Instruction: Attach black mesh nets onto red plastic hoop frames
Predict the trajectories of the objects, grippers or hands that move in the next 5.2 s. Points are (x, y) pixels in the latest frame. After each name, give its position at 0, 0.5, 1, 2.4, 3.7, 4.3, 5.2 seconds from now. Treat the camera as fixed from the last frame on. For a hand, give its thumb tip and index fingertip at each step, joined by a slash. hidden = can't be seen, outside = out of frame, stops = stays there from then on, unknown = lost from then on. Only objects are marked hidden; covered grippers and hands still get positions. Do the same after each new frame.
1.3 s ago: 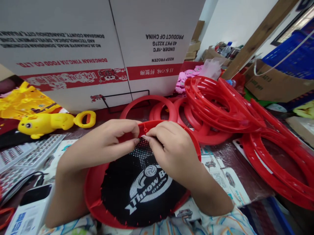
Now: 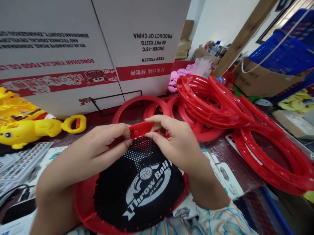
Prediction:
red plastic hoop frame: (133, 180) (134, 179) (122, 182) (133, 177) (119, 182) (128, 179) (127, 180)
black mesh net with white logo: (138, 184) (140, 183) (124, 187) (137, 182) (122, 189) (131, 185) (132, 184)
left hand: (132, 138)/(126, 148) (133, 137)/(129, 146) (115, 132)/(121, 124) (129, 139)/(123, 149) (113, 149)/(113, 146) (120, 138)/(117, 145) (121, 134)/(113, 143)
right hand: (147, 130)/(143, 120) (146, 126)/(143, 118) (134, 155)/(142, 157) (140, 130)/(140, 136) (137, 145)/(133, 150) (145, 135)/(131, 130) (137, 133)/(133, 141)

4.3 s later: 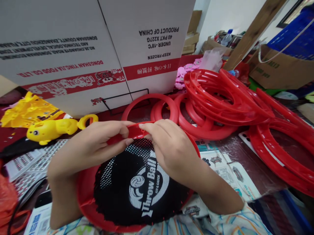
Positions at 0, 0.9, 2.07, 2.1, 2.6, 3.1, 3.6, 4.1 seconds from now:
red plastic hoop frame: (138, 176) (137, 176) (137, 175) (136, 176) (137, 175) (133, 179) (138, 182) (146, 176)
black mesh net with white logo: (141, 182) (142, 181) (143, 178) (142, 178) (143, 178) (140, 183) (143, 187) (149, 180)
left hand: (130, 136)/(127, 143) (130, 133)/(123, 141) (132, 134)/(131, 140) (132, 133)/(131, 140) (131, 133)/(128, 140) (124, 133)/(124, 121) (140, 139)/(138, 134) (137, 134)/(135, 141)
right hand: (153, 133)/(140, 128) (146, 132)/(142, 139) (150, 125)/(144, 115) (150, 125)/(144, 116) (153, 123)/(149, 117) (157, 140)/(157, 144) (149, 139)/(148, 143) (148, 131)/(148, 137)

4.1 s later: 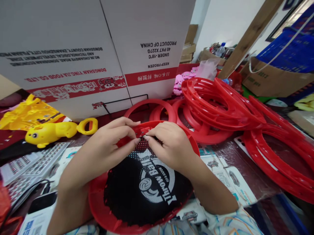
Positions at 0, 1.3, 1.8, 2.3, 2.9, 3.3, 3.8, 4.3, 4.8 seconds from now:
red plastic hoop frame: (143, 178) (144, 177) (143, 177) (141, 178) (137, 180) (138, 179) (144, 178) (141, 178) (140, 176)
left hand: (136, 137)/(134, 143) (136, 135)/(134, 141) (136, 137)/(132, 144) (131, 141)/(132, 134) (126, 147)/(132, 130) (135, 144)/(139, 133) (139, 140)/(141, 139) stops
right hand: (146, 134)/(146, 140) (154, 138)/(151, 138) (159, 129)/(152, 118) (157, 131)/(153, 129) (154, 141)/(153, 144) (148, 137)/(149, 140) (152, 139)/(155, 141) (154, 134)/(154, 137) (150, 130)/(152, 134)

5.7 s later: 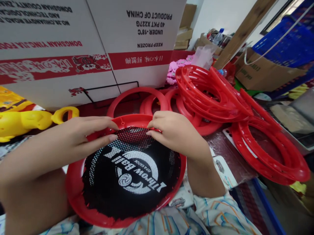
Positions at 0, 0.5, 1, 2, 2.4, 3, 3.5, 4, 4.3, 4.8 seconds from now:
red plastic hoop frame: (127, 171) (127, 170) (129, 170) (130, 170) (130, 170) (133, 169) (132, 172) (136, 171) (135, 171) (140, 174)
black mesh net with white logo: (132, 173) (132, 173) (134, 172) (135, 171) (134, 171) (137, 171) (137, 172) (141, 171) (140, 171) (145, 175)
left hand: (117, 137)/(121, 131) (121, 133)/(121, 132) (122, 133)/(124, 130) (121, 133)/(123, 129) (122, 135)/(123, 130) (120, 137)/(124, 132) (119, 140)/(123, 133) (120, 141)/(126, 132) (119, 141)/(125, 133) (123, 141)/(128, 128)
right hand: (150, 128)/(151, 131) (149, 125)/(150, 130) (147, 122)/(150, 125) (150, 118)/(152, 122) (160, 127)/(159, 131) (159, 123)/(160, 128) (159, 121)/(161, 127) (159, 119)/(160, 125) (159, 122)/(160, 127) (160, 124)/(159, 123)

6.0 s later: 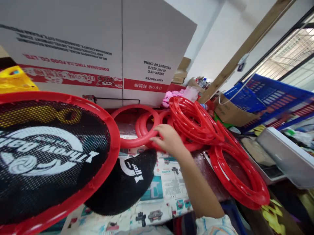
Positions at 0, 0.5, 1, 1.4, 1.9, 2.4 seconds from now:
smooth red plastic ring: (134, 125) (136, 119) (140, 92) (123, 97) (123, 98) (126, 98)
right hand: (152, 137)/(154, 130) (129, 128)/(134, 121) (136, 128)/(135, 115) (123, 137)/(127, 116) (121, 140)/(125, 119) (121, 144)/(121, 125)

